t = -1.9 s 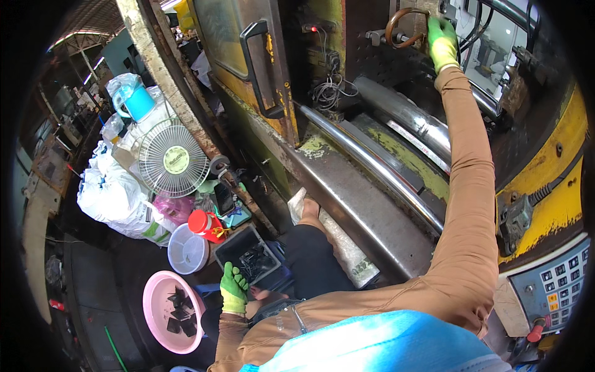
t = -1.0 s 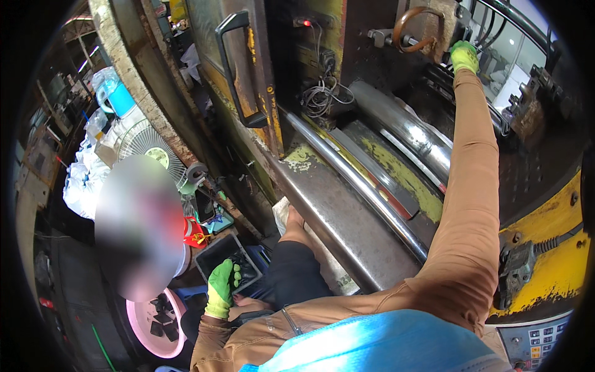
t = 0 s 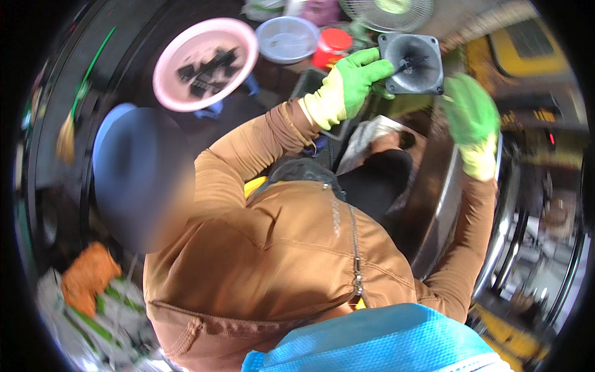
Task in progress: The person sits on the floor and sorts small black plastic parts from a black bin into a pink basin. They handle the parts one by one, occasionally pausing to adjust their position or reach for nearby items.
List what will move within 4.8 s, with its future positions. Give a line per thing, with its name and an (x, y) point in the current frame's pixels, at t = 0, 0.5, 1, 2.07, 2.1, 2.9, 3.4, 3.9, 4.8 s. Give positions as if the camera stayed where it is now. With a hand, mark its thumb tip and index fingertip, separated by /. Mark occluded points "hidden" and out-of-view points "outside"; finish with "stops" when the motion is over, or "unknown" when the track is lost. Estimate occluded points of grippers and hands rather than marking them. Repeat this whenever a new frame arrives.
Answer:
yellow sliding machine door with window and black handle: (521, 58) (525, 66) (524, 69) (576, 181) stops
square black plastic horn part: (411, 64) (187, 75) stops
left hand: (380, 84)/(392, 66) (208, 95)/(204, 94) (289, 92)/(297, 81) (290, 152)/(291, 148) (289, 152)/(290, 148) (286, 149)/(289, 142) stops
right hand: (466, 104)/(465, 84) (514, 95)/(516, 101) (518, 119)/(516, 117) (505, 233)/(521, 242) (505, 236)/(520, 245) (502, 240)/(515, 243) stops

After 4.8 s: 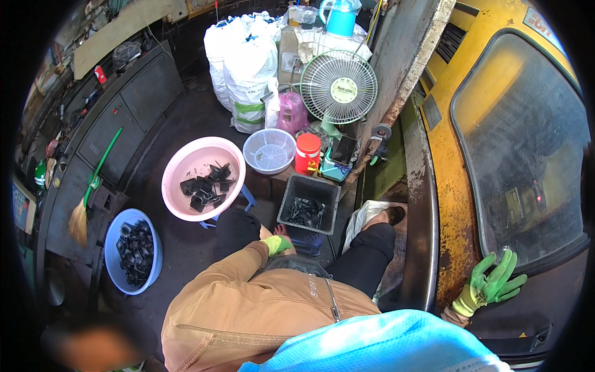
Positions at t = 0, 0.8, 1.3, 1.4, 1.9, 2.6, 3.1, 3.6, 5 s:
left hand: (284, 255)/(285, 242) (285, 253)/(285, 237) (297, 248)/(297, 234) (298, 254)/(306, 238) (295, 238)/(297, 240) (294, 252)/(299, 239) (292, 250)/(296, 235) (293, 251)/(298, 239) (293, 258)/(299, 240)
right hand: (499, 255)/(510, 249) (500, 255)/(513, 250) (452, 217)/(472, 207) (394, 193)/(410, 174) (306, 227)/(306, 206) (305, 232)/(305, 218) stops

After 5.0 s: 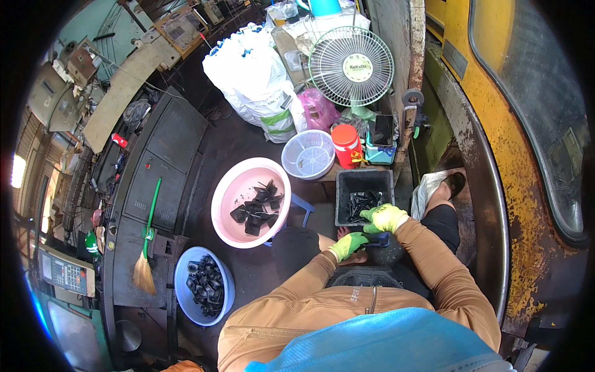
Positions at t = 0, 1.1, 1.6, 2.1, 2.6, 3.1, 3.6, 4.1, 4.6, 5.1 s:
left hand: (361, 258)/(364, 237) (362, 258)/(364, 238) (362, 257)/(365, 237) (365, 258)/(363, 243) stops

